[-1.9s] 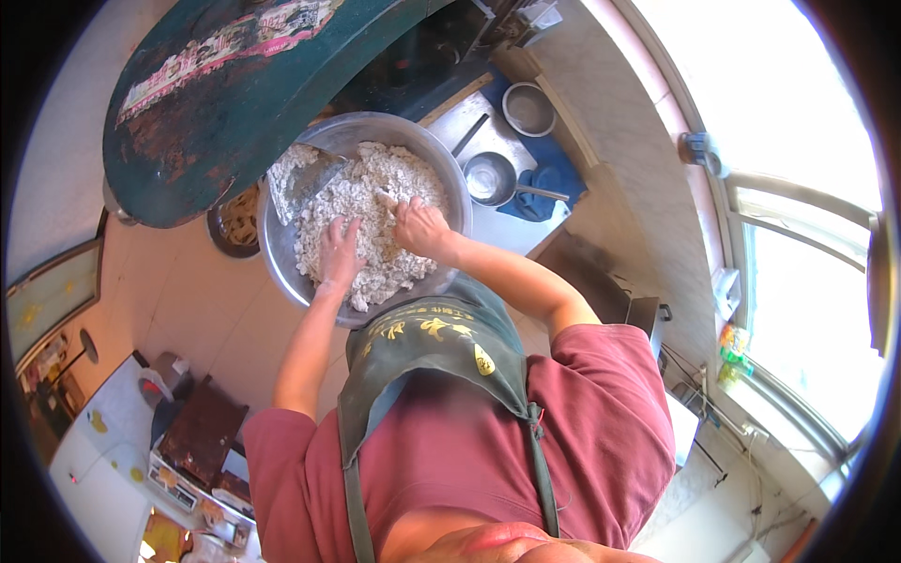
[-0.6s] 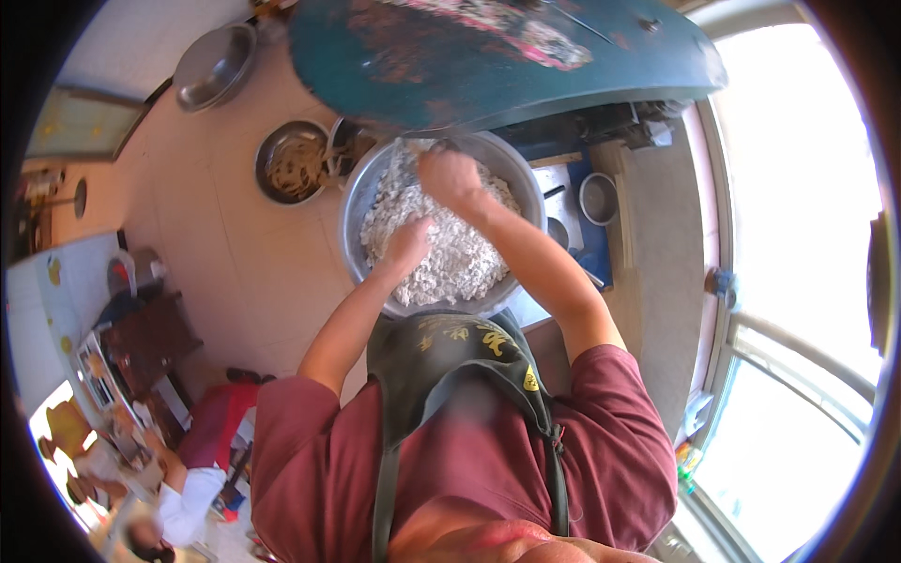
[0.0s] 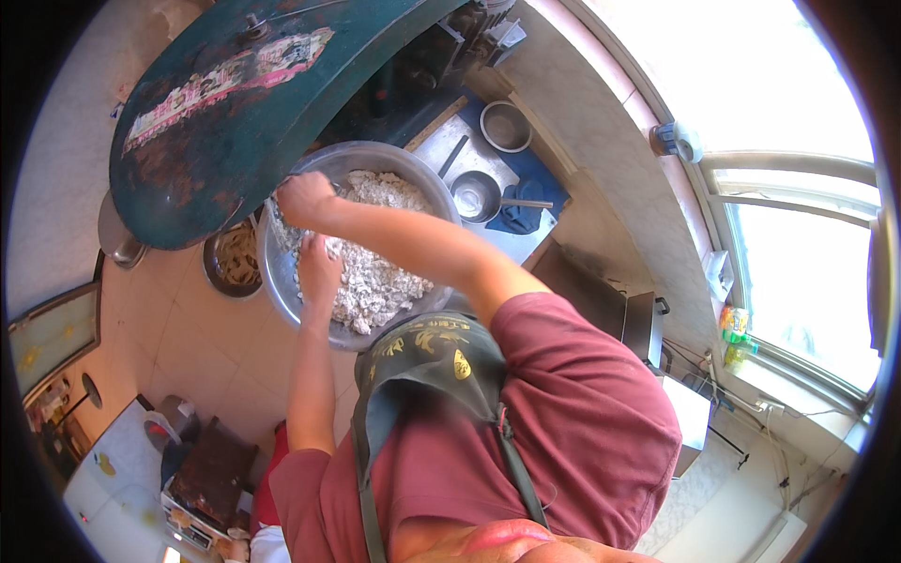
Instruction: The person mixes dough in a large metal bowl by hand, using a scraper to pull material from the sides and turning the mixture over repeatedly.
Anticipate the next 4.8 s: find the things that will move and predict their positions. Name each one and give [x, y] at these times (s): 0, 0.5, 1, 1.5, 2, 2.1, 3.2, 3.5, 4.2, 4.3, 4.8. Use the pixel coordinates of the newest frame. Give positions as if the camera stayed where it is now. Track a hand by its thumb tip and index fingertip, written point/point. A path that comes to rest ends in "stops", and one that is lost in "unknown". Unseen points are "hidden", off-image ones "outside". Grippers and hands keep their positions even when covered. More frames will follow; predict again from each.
wooden stick scraper: hidden [292, 185] [302, 190] [294, 195] [299, 209] [296, 208] [299, 186] [312, 193] [295, 208] [288, 197] [313, 185]
left hand: [334, 247]/[326, 233] [326, 249]/[316, 227] [354, 280]/[343, 242] [350, 255]/[347, 229] [346, 258]/[350, 241] [349, 255]/[353, 237] [330, 237]/[324, 211] [369, 256]/[368, 219] [348, 243]/[348, 227] [353, 243]/[354, 223] [356, 246]/[351, 226]
right hand: [292, 208]/[296, 205] [307, 200]/[310, 196] [319, 197]/[323, 194] [309, 196]/[315, 192] [307, 208]/[295, 197] [308, 206]/[295, 195] [310, 188]/[320, 179] [317, 196]/[331, 186] [304, 212]/[318, 201] [297, 204]/[312, 194] [311, 192]/[328, 182]

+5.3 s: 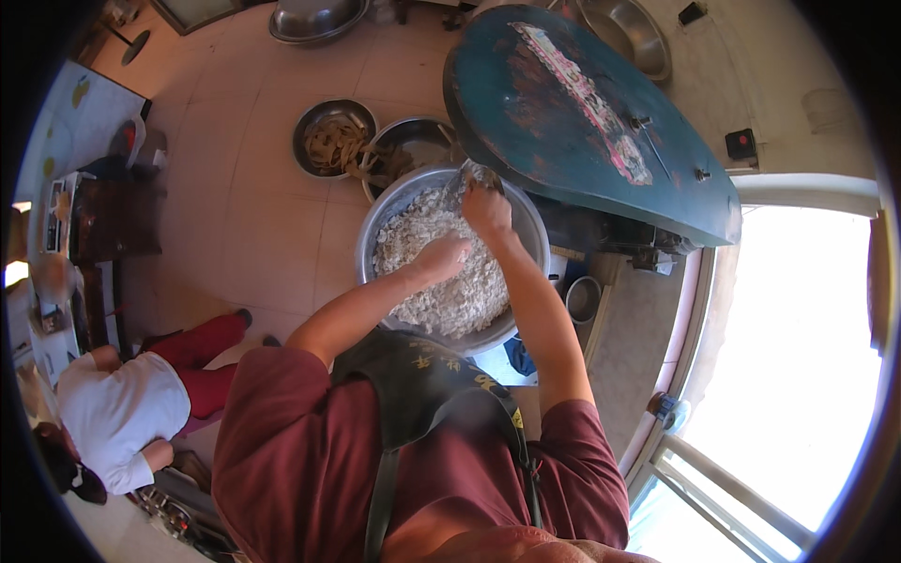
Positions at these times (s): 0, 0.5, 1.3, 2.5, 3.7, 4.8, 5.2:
wooden stick scraper: [470, 184] [496, 204] [488, 200] [492, 305] [504, 279] [459, 207] [486, 195]
left hand: [457, 262]/[464, 248] [476, 205]/[489, 185] [384, 236]/[385, 248] [457, 297]/[470, 268] [453, 280]/[449, 250] [440, 259]/[438, 243] [439, 257]/[447, 246]
right hand: [464, 192]/[474, 200] [498, 216]/[503, 221] [502, 219]/[502, 222] [497, 322]/[495, 328] [512, 298]/[512, 301] [471, 215]/[475, 216] [493, 203]/[494, 203]

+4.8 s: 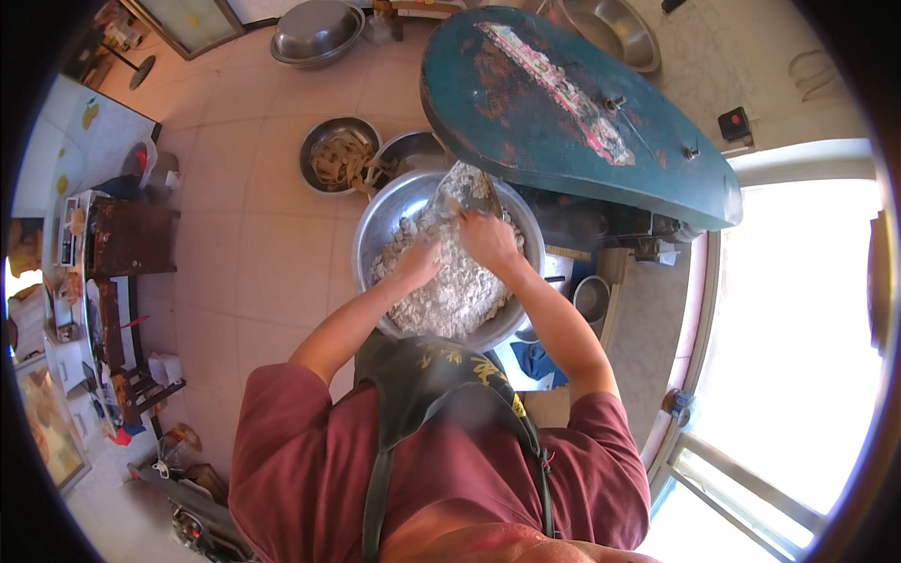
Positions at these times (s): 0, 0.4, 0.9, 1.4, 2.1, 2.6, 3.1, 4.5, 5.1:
wooden stick scraper: [456, 208] [483, 195] [486, 190] [483, 199] [465, 209] [478, 184] [478, 197] [458, 209] [475, 187]
left hand: [441, 261]/[439, 245] [441, 260]/[449, 249] [467, 208]/[474, 184] [438, 252]/[449, 227] [441, 259]/[463, 246] [431, 243]/[430, 224] [447, 269]/[465, 246] [438, 290]/[461, 254] [451, 262]/[465, 238]
right hand: [468, 215]/[473, 217] [491, 204]/[492, 204] [487, 195]/[493, 204] [487, 209]/[493, 219] [471, 212]/[481, 218] [483, 200]/[486, 206] [486, 213]/[490, 217] [469, 212]/[470, 204] [479, 195]/[486, 203]

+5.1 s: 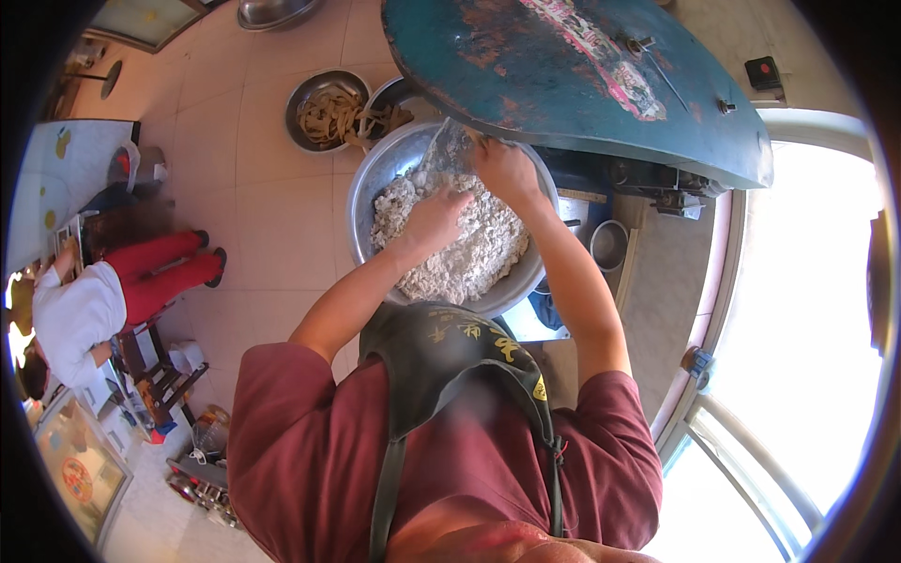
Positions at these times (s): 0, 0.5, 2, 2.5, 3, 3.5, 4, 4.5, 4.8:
wooden stick scraper: [474, 139] [490, 168] [491, 150] [477, 137] [462, 146] [476, 134] [457, 148] [495, 163] [485, 137]
left hand: [456, 223]/[468, 196] [464, 164]/[465, 131] [403, 193]/[414, 203] [438, 231]/[449, 206] [434, 220]/[452, 206] [432, 221]/[443, 197] [456, 216]/[455, 197] [462, 159]/[465, 124] [454, 156]/[459, 138]
right hand: [480, 149]/[489, 156] [502, 174]/[509, 180] [502, 161]/[507, 172] [482, 150]/[488, 149] [474, 161]/[475, 148] [476, 148]/[481, 141] [471, 160]/[476, 154] [497, 176]/[502, 187] [482, 148]/[489, 159]

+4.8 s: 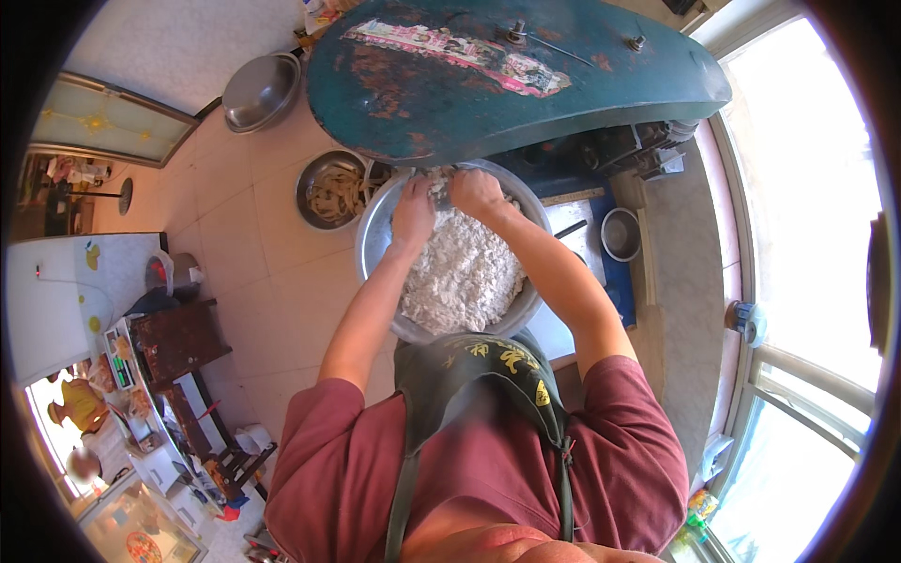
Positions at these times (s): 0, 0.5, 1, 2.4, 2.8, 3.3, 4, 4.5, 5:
wooden stick scraper: [449, 173] [432, 184] [516, 214] [486, 300] [479, 273] [477, 246] [445, 166] [441, 195] [446, 167]
left hand: [430, 199]/[428, 182] [443, 258]/[449, 248] [523, 244]/[522, 233] [412, 279]/[431, 283] [425, 269]/[439, 265] [449, 283]/[430, 245] [458, 264]/[463, 245] [455, 264]/[458, 245] [462, 257]/[466, 236]
right hand: [449, 183]/[461, 192] [442, 190]/[442, 187] [530, 227]/[534, 218] [488, 303]/[492, 305] [486, 275]/[494, 276] [490, 256]/[497, 251] [447, 178]/[444, 167] [446, 193]/[439, 180] [453, 180]/[449, 168]

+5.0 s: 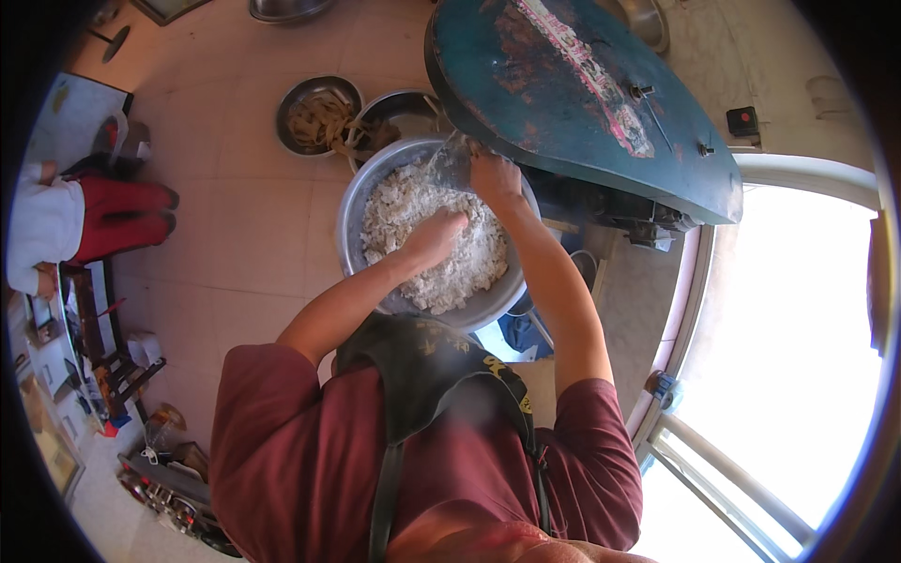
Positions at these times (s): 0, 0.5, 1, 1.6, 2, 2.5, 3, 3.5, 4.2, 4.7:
wooden stick scraper: [472, 148] [477, 178] [466, 159] [486, 173] [459, 185] [459, 150] [467, 166] [459, 156] [481, 172] [460, 170]
left hand: [448, 240]/[461, 221] [451, 178]/[464, 151] [442, 193]/[458, 168] [429, 173]/[427, 178] [442, 237]/[441, 207] [436, 237]/[455, 222] [437, 245]/[433, 228] [431, 248]/[429, 233] [457, 171]/[471, 150] [413, 208]/[420, 189]
right hand: [473, 164]/[472, 150] [483, 183]/[490, 188] [466, 162]/[474, 165] [488, 183]/[496, 185] [466, 194]/[474, 199] [462, 161]/[467, 156] [470, 177]/[472, 170] [459, 168]/[463, 163] [487, 183]/[483, 178] [465, 182]/[467, 184]

